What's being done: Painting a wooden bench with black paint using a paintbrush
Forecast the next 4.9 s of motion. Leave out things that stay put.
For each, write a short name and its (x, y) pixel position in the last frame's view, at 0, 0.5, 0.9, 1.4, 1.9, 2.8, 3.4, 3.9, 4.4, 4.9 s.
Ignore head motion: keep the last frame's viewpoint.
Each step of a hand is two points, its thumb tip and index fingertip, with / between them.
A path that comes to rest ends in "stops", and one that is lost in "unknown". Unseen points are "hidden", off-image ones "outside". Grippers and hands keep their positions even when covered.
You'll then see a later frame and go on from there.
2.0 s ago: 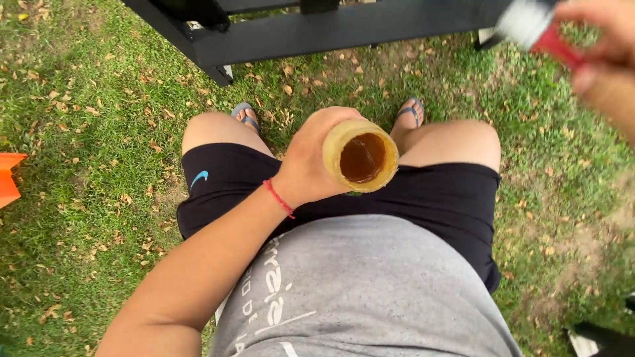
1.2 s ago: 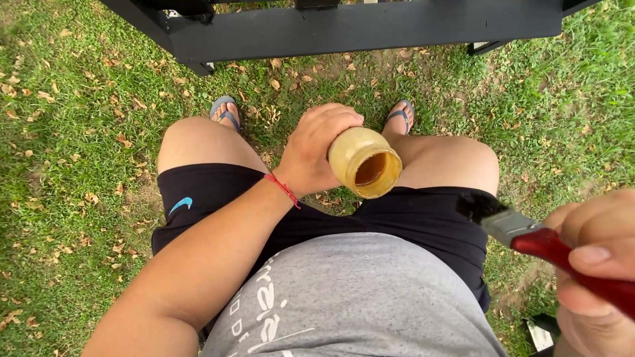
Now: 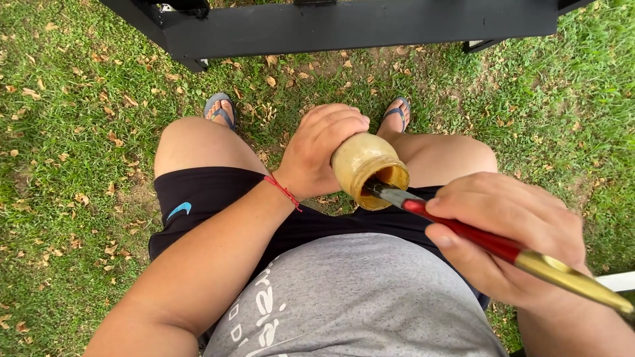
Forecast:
yellowish jar of amber liquid: (368, 171) (370, 171) (369, 170) (371, 159) (376, 149) (396, 121) (402, 82) (392, 73) (381, 66) (354, 65)
red-handled paintbrush: (466, 231) (458, 208) (459, 194) (491, 217) (489, 183) (508, 139) (505, 93) (502, 73) (526, 81) (437, 45)
left hand: (374, 166)/(367, 128) (375, 165)/(368, 129) (374, 166)/(367, 128) (376, 158)/(366, 117) (380, 153)/(369, 109) (404, 133)/(395, 86) (418, 109)/(402, 52) (406, 90)/(394, 40) (401, 85)/(386, 32) (377, 84)/(360, 29)
right hand: (428, 227)/(432, 205) (423, 206)/(421, 195) (425, 194)/(421, 182) (474, 221)/(468, 206) (491, 186)/(487, 174) (524, 140)/(509, 133) (535, 81)/(507, 89) (517, 81)/(510, 69) outside/(518, 106) (465, 70)/(431, 58)

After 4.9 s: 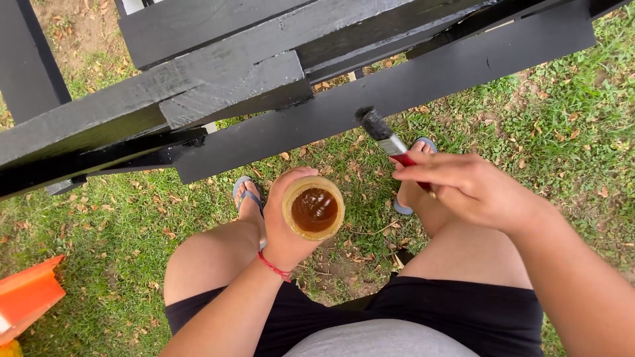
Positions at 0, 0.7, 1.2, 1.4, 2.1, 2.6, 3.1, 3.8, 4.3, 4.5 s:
yellowish jar of amber liquid: (313, 207) (309, 212) (300, 218) (295, 217) (298, 221) (300, 220) (304, 222) stops
red-handled paintbrush: (403, 159) (403, 95) (354, 104) (346, 120) (361, 119) (352, 109) (353, 95) (373, 109) (401, 99) (437, 91)
left hand: (342, 216)/(310, 173) (337, 224)/(307, 180) (335, 222)/(303, 189) (330, 217)/(300, 185) (333, 219)/(302, 189) (336, 222)/(305, 187) (337, 226)/(307, 190) stops
right hand: (442, 181)/(399, 174) (409, 117)/(403, 91) (356, 118)/(355, 97) (352, 133)/(348, 115) (366, 128)/(359, 119) (357, 116)/(352, 107) (360, 108)/(353, 97) (378, 123)/(370, 111) (402, 118)/(394, 104) (432, 107)/(424, 97)

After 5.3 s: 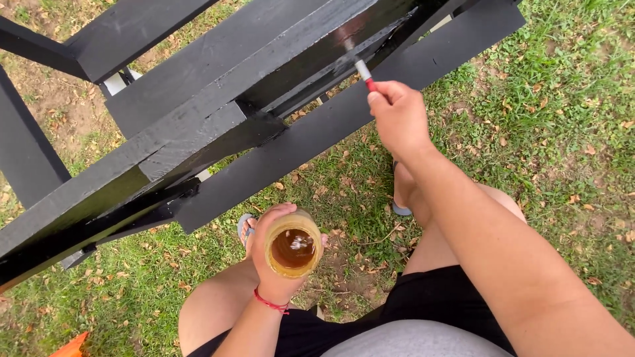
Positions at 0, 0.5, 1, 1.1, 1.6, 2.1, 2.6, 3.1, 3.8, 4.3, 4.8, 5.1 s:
red-handled paintbrush: (369, 83) (342, 98) (345, 93) (355, 95) (382, 99) (393, 70) (356, 92) (371, 77) (408, 88) (381, 73) (391, 84) (375, 93)
left hand: (324, 244)/(293, 212) (332, 236)/(294, 211) (335, 241)/(297, 208) (332, 240)/(295, 208) (334, 244)/(291, 213) (329, 249)/(291, 210) (333, 247)/(295, 209) (336, 252)/(291, 212) stops
right hand: (372, 95)/(363, 98) (347, 116)/(345, 109) (354, 108)/(351, 107) (365, 109)/(358, 116) (389, 116)/(386, 129) (394, 87)/(387, 85) (361, 105)/(356, 114) (380, 89)/(376, 93) (411, 107)/(406, 116) (380, 84)/(373, 87) (389, 96)/(381, 100) (378, 105)/(376, 113)

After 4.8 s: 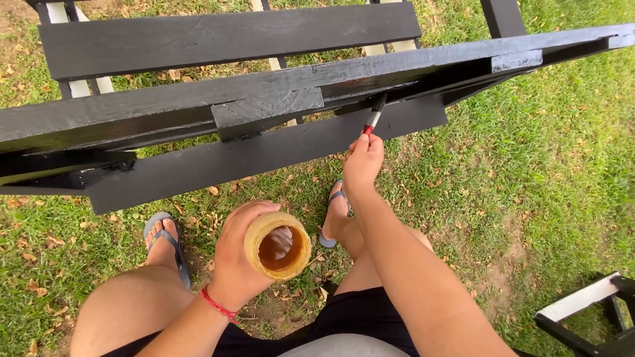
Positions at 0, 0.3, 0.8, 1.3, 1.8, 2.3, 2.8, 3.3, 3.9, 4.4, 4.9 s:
yellowish jar of amber liquid: (277, 245) (277, 245) (281, 245) (283, 246) (287, 244) (287, 243) (279, 244) (285, 243) (283, 237) (296, 232) (292, 228)
red-handled paintbrush: (369, 128) (354, 131) (383, 115) (365, 134) (369, 140) (364, 146) (369, 143) (344, 143) (356, 120) (360, 142) (359, 151)
left hand: (303, 259)/(277, 210) (301, 257)/(277, 211) (307, 262)/(279, 210) (306, 258)/(283, 212) (309, 260)/(286, 211) (310, 260)/(286, 209) (308, 259)/(278, 210) (310, 255)/(286, 208) (308, 248)/(285, 203) (319, 243)/(300, 201) (317, 236)/(301, 199)
right hand: (365, 137)/(358, 138) (354, 141)/(349, 147) (380, 126)/(380, 124) (365, 147)/(361, 142) (369, 156)/(357, 144) (363, 160)/(355, 154) (370, 156)/(359, 150) (347, 152)/(338, 147) (361, 121)/(346, 133) (367, 150)/(354, 156) (364, 157)/(351, 164)

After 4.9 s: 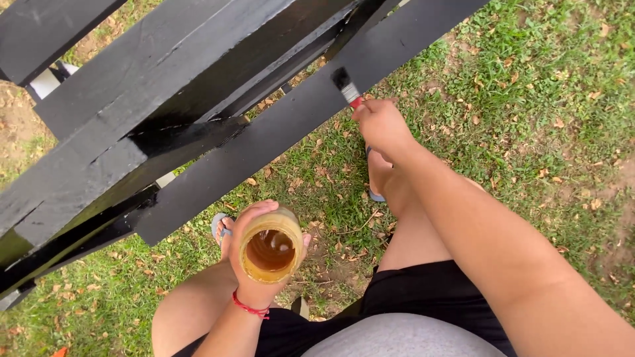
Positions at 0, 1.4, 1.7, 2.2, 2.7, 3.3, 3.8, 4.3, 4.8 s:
yellowish jar of amber liquid: (271, 245) (298, 232) (291, 231) (286, 237) (288, 236) (281, 241) (291, 247) (260, 270) (254, 283)
red-handled paintbrush: (355, 101) (342, 69) (325, 119) (330, 78) (330, 100) (301, 100) (332, 74) (304, 91) (325, 75)
left hand: (308, 241)/(271, 209) (333, 227)/(299, 194) (328, 227)/(294, 195) (323, 230)/(289, 200) (325, 229)/(290, 200) (316, 232)/(282, 203) (325, 241)/(290, 207) (297, 260)/(255, 232) (294, 263)/(249, 247)
right hand: (363, 107)/(351, 121) (344, 81)/(341, 87) (326, 128)/(316, 135) (333, 87)/(320, 90) (330, 109)/(316, 107) (299, 111)/(300, 98) (333, 83)/(342, 100) (303, 99)/(302, 111) (324, 91)/(322, 94)

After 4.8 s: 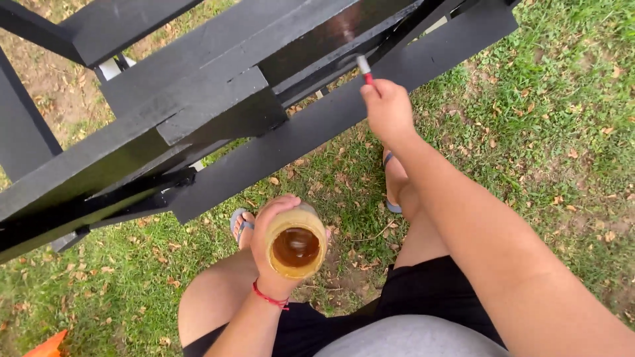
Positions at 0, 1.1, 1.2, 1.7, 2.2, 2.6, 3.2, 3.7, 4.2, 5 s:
yellowish jar of amber liquid: (296, 243) (289, 243) (289, 245) (290, 244) (288, 243) (288, 243) (286, 244) (286, 245) (282, 243) (287, 238)
red-handled paintbrush: (368, 77) (392, 86) (388, 96) (372, 109) (363, 116) (332, 129) (331, 144) (330, 127) (322, 133) (331, 136)
left hand: (332, 231)/(295, 208) (323, 234)/(288, 209) (324, 238)/(288, 207) (326, 234)/(288, 209) (322, 233)/(286, 210) (323, 234)/(285, 211) (323, 235)/(282, 207) (320, 233)/(283, 207) (325, 231)/(286, 204) (328, 222)/(290, 199)
right hand: (366, 90)/(362, 94) (387, 98)/(377, 97) (381, 106)/(370, 106) (370, 120)/(360, 125) (362, 131)/(353, 136) (336, 144)/(329, 143) (340, 149)/(348, 160) (331, 140)/(331, 144) (321, 144)/(320, 143) (333, 141)/(321, 149)

